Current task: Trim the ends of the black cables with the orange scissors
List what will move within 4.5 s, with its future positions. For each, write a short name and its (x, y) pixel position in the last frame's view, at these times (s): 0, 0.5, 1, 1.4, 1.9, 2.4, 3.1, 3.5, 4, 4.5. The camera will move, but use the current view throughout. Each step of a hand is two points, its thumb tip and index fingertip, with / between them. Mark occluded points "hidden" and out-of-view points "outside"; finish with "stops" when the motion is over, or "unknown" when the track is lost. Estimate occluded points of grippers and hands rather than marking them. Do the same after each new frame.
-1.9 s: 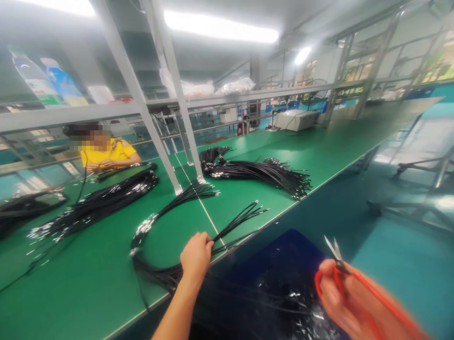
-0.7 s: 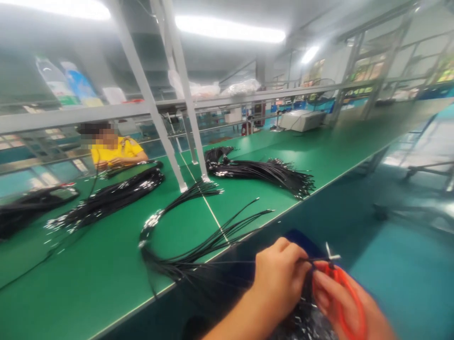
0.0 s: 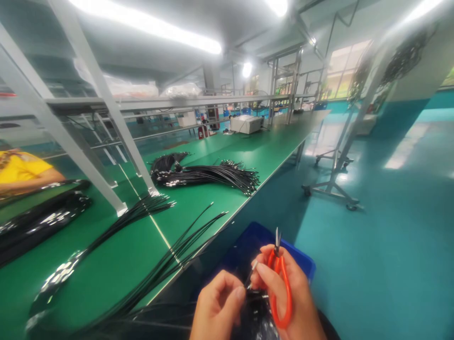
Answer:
orange-handled scissors: (278, 274) (270, 278) (265, 286) (264, 283) (261, 281) (261, 280) (259, 283) (261, 290) (269, 286) (264, 287)
black cable with stripped end: (241, 288) (240, 293) (232, 284) (233, 280) (226, 276) (233, 281) (226, 279) (225, 278) (232, 282) (236, 287)
left hand: (248, 283)/(241, 299) (245, 286)/(243, 299) (236, 272)/(237, 283) (235, 272)/(232, 283) (225, 277)/(231, 274) (241, 292)/(237, 296) (234, 290)/(227, 301) (230, 286)/(225, 297) (227, 289)/(238, 286) (233, 289)/(239, 294)
right hand: (256, 260)/(263, 251) (252, 269)/(254, 262) (245, 274)/(246, 267) (245, 273)/(245, 266) (242, 269)/(244, 265) (242, 269)/(244, 265) (233, 264)/(242, 262) (240, 274)/(243, 263) (243, 269)/(252, 264) (238, 271)/(249, 270)

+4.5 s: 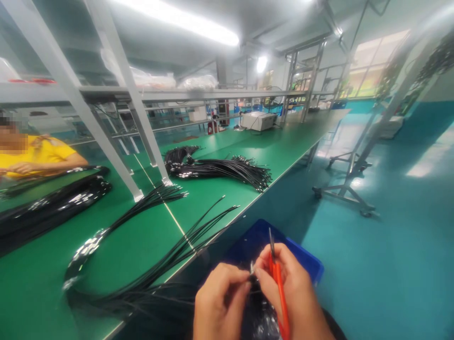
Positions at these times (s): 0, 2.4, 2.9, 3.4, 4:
orange-handled scissors: (277, 279) hidden (256, 295) (274, 283) (266, 277)
black cable with stripped end: (249, 276) (225, 264) (232, 267) (238, 266) (241, 269)
left hand: (246, 278)/(252, 282) (231, 264)/(232, 265) (235, 267)/(238, 272) (239, 266)/(242, 270) (245, 270)/(240, 281)

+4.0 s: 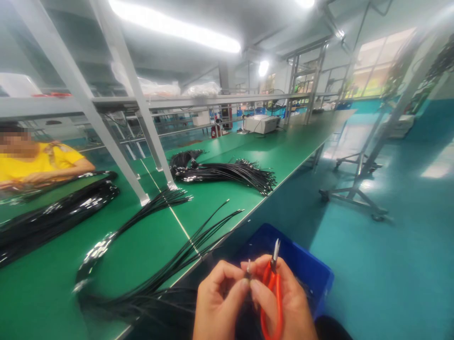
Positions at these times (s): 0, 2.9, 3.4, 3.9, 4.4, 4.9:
orange-handled scissors: (273, 283) (281, 300) (278, 311) (291, 289) (301, 271) (304, 279)
black cable with stripped end: hidden hidden hidden (187, 255) (236, 219) (267, 280)
left hand: (252, 276)/(246, 287) (247, 275)/(251, 284) (246, 275)/(250, 281) (201, 255)/(207, 251) (238, 224)/(239, 221) (271, 277)/(264, 292)
right hand: (251, 276)/(256, 268) (293, 315)/(265, 320) (272, 329)/(268, 324) unknown

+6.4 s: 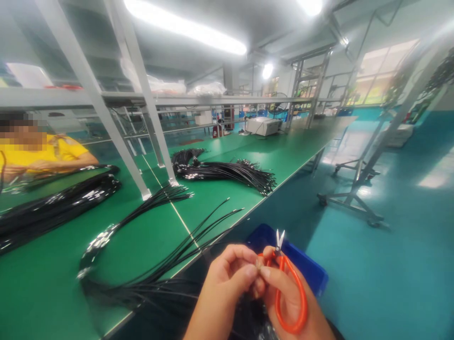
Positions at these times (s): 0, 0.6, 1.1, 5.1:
black cable with stripped end: (255, 268) (250, 265) (246, 265) (246, 262)
left hand: (259, 262)/(254, 266) (244, 264)/(259, 253) (237, 262)/(248, 269) (245, 265)/(251, 269)

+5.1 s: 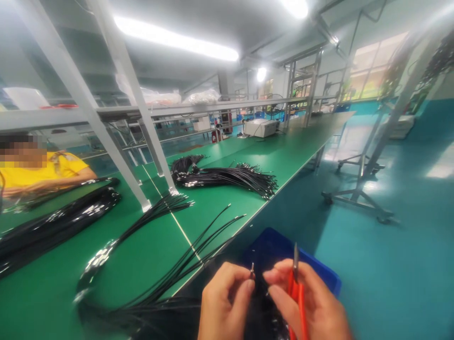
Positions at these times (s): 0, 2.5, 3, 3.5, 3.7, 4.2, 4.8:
orange-handled scissors: (297, 293) hidden hidden (287, 288) (283, 274) (269, 280) (279, 278)
left hand: (249, 278)/(257, 282) (249, 278)/(249, 287) (248, 282)/(251, 289) (248, 281)/(247, 287) (245, 279)/(250, 291) (252, 283)/(254, 298) (255, 283)/(255, 297)

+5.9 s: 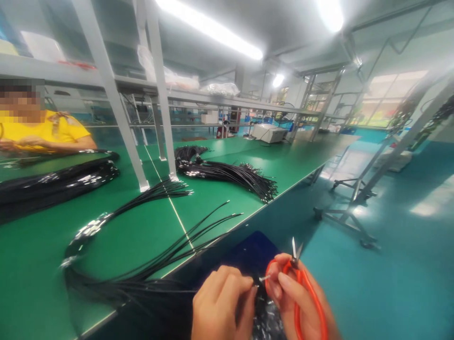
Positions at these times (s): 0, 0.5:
orange-handled scissors: (298, 281) (321, 277)
black cable with stripped end: (255, 281) (204, 258)
left hand: (247, 283)/(255, 291) (234, 265)/(237, 262)
right hand: (277, 267)/(277, 259) (298, 255)/(300, 249)

